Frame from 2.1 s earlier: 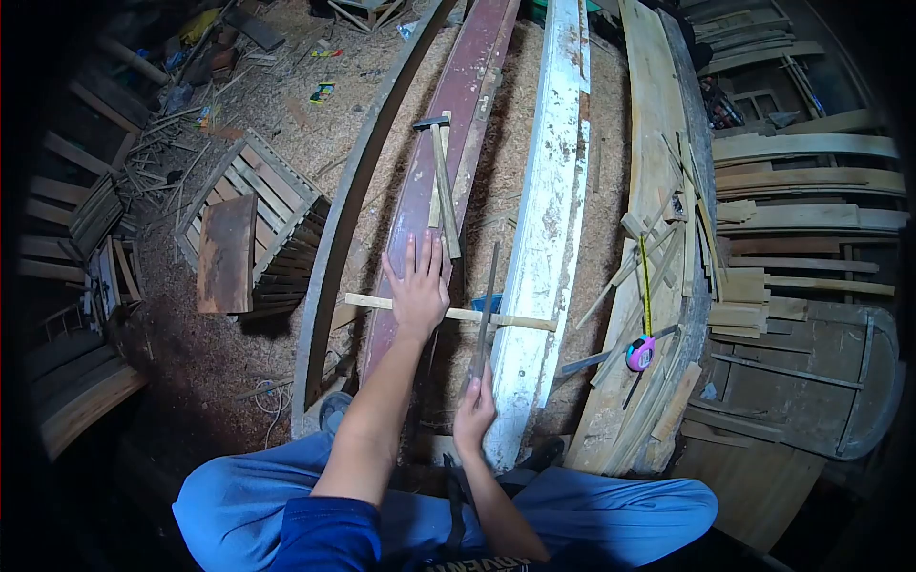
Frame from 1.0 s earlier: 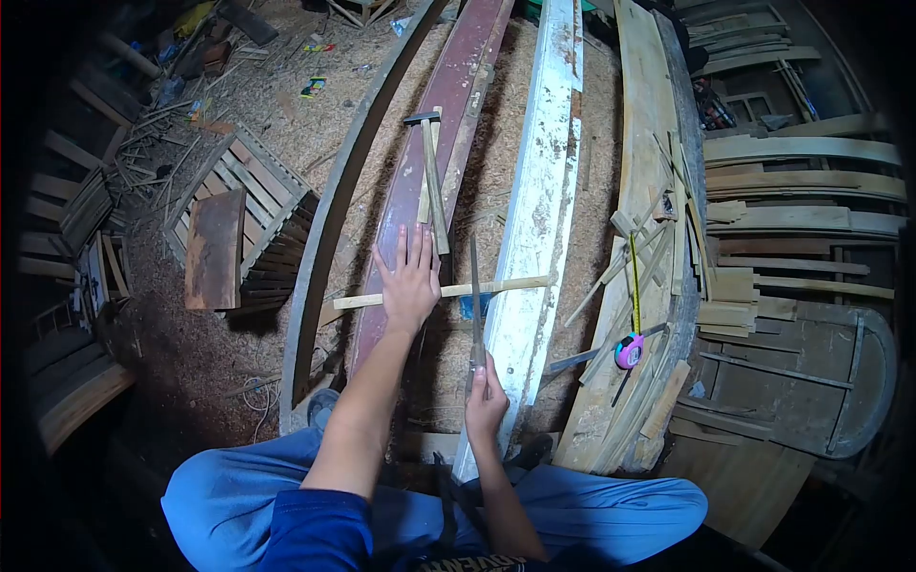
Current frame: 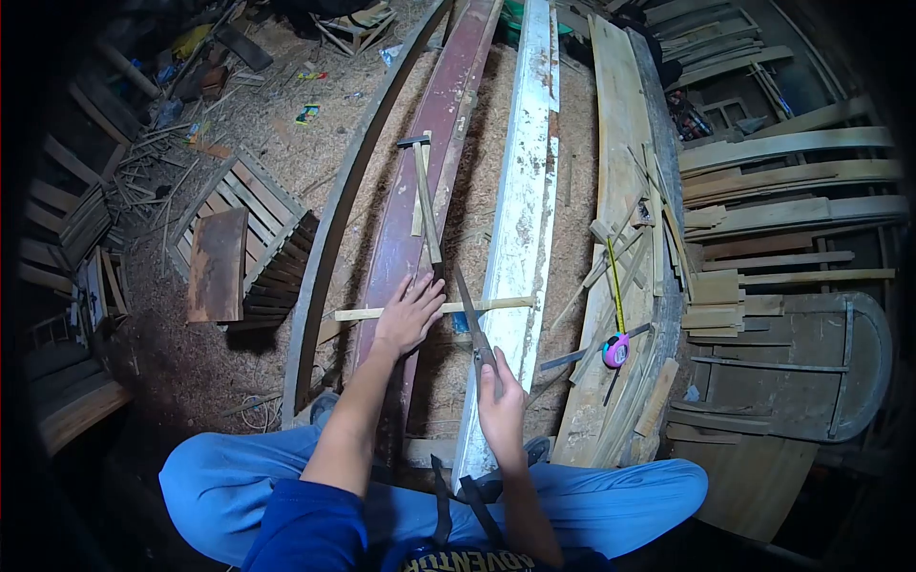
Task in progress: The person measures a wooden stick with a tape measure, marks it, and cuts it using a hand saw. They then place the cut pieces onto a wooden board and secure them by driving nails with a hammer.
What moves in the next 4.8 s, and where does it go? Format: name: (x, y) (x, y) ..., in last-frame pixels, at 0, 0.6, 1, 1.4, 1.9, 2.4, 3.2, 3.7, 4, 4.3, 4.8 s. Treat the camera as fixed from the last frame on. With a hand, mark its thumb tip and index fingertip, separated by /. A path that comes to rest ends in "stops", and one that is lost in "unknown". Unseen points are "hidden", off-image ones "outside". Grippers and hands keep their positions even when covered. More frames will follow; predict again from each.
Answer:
hand saw with brown handle: (474, 329) (459, 310) (466, 307) (521, 270) (524, 282) (525, 293) stops
pale wooden stick: (437, 307) (399, 305) (401, 302) (398, 301) (396, 301) (396, 280) (400, 224) (399, 221) (398, 222) (410, 217) (408, 211)
left hand: (440, 311)/(441, 292) (440, 309)/(438, 296) (437, 303)/(436, 287) (435, 298)/(433, 282) (430, 303)/(435, 282) (424, 307)/(439, 285) (410, 277)/(397, 248) (412, 279)/(403, 249) (411, 281)/(405, 251) (407, 282)/(407, 250) (403, 281)/(397, 249)
right hand: (487, 366)/(499, 348) (465, 332)/(470, 321) (472, 335)/(479, 319) (512, 317)/(525, 297) (500, 336)/(516, 312) (450, 304)/(451, 291) (422, 272)/(424, 265) (421, 280)/(420, 258) (420, 286)/(419, 265) (416, 285)/(413, 271) (408, 279)/(411, 261)

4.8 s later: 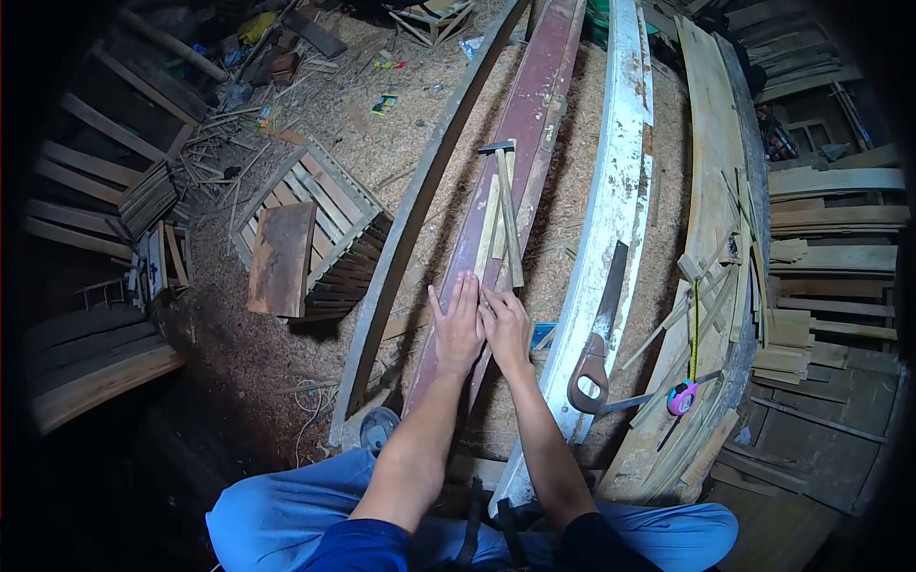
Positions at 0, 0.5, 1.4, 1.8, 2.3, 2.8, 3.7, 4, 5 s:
hammer with wooden handle: (508, 212) (510, 211) (537, 192) (522, 217) (519, 218) (516, 218) (510, 219) stops
short pale wooden stick: (504, 200) (504, 200) (504, 200) (502, 227) (503, 229) (502, 228) (498, 221) stops
right hand: (481, 305)/(485, 286) (501, 291)/(507, 266) (536, 235)/(552, 221) (518, 272)/(533, 254) (511, 271)/(526, 254) (502, 274)/(519, 256) (498, 278)/(512, 260) (493, 278)/(509, 260) (484, 273)/(501, 257)

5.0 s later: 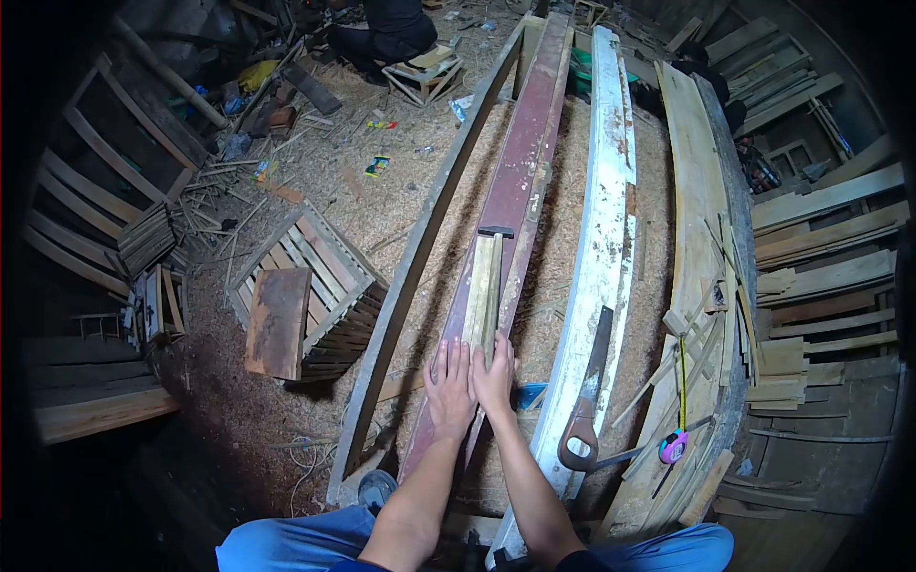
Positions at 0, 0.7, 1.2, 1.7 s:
hammer with wooden handle: (494, 289) (607, 303) (610, 301) (602, 307)
right hand: (473, 345)/(490, 329) (580, 349)/(599, 338) (576, 347)/(599, 331) (559, 417)/(576, 389)

